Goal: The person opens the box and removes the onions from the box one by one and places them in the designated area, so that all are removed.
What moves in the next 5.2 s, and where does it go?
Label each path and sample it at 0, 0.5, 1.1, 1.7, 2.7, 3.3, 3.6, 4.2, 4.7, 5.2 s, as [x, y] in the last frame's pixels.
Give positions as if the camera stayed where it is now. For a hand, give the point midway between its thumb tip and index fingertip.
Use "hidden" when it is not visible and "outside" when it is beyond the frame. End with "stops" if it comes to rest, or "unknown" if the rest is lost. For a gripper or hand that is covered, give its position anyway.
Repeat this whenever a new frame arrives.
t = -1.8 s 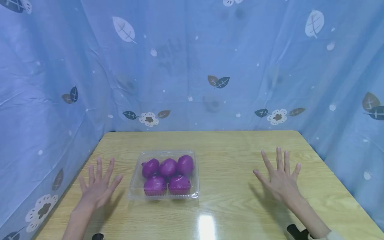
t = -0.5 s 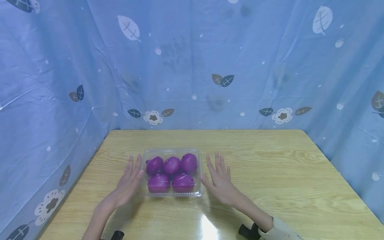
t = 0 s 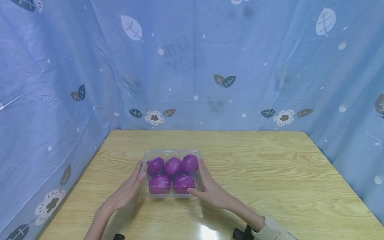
left hand: [140, 167] [143, 169] [143, 169] [140, 174] [136, 184] [138, 180] [138, 180] [137, 182] [136, 183] [139, 181]
right hand: [195, 171] [197, 180] [199, 188] [203, 184] [201, 193] [200, 192] stops

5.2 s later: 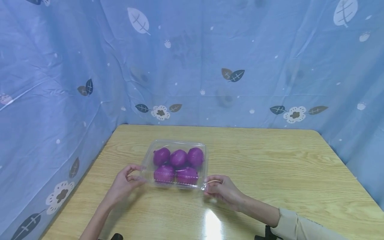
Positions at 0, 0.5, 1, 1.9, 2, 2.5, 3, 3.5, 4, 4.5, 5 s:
clear plastic clamshell box: [176, 165] [176, 165] [175, 165] [174, 160] [173, 158] [170, 161] [169, 170] stops
purple onion: [196, 157] [196, 157] [196, 157] [196, 157] [192, 156] [188, 165] [188, 170] stops
purple onion: [187, 176] [187, 176] [187, 176] [187, 176] [184, 174] [180, 185] [179, 192] stops
purple onion: [179, 158] [179, 158] [179, 158] [179, 158] [175, 158] [170, 167] [170, 173] stops
left hand: [144, 176] [145, 173] [145, 174] [144, 176] [144, 176] [137, 188] [136, 196] stops
right hand: [207, 188] [205, 187] [204, 189] [203, 141] [204, 130] [199, 117] [198, 128] [198, 129] [192, 136] [192, 159] [188, 166]

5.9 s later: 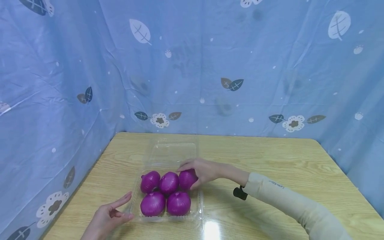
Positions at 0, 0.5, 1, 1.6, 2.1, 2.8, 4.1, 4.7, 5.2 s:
purple onion: [188, 179] [192, 173] [200, 171] [218, 164] [219, 159] [224, 157] [220, 137] [217, 140] [216, 141]
right hand: [184, 182] [188, 177] [194, 176] [214, 165] [217, 161] [220, 158] [220, 136] [216, 139] [217, 140]

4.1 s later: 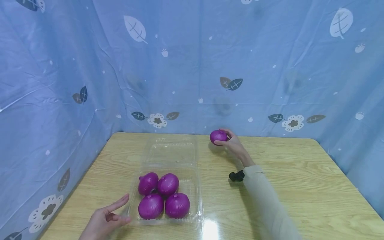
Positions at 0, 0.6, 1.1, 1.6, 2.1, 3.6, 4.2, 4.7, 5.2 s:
right hand: [219, 136] [215, 139] [216, 140] [219, 142] [230, 139] [181, 200] [179, 201] [179, 211] [180, 211]

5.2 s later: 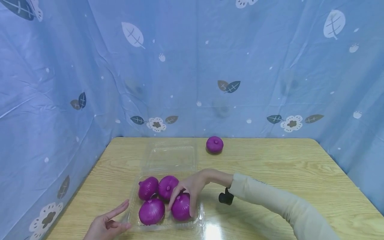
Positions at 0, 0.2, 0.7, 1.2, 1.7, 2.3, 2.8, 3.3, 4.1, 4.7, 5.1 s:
purple onion: [182, 207] [183, 202] [186, 195] [201, 198] [216, 202] [229, 190] [229, 174] [222, 160] [220, 164] stops
right hand: [180, 215] [179, 211] [182, 204] [196, 205] [212, 208] [227, 196] [226, 179] [218, 163] [217, 167] stops

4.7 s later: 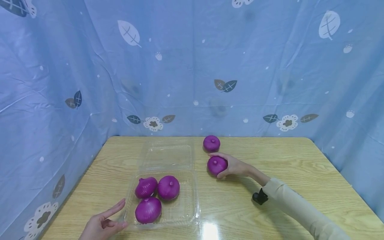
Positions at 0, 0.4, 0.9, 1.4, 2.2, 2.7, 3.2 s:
right hand: [215, 167] [214, 167] [215, 164] [219, 164] [237, 160] [223, 184] [209, 199]

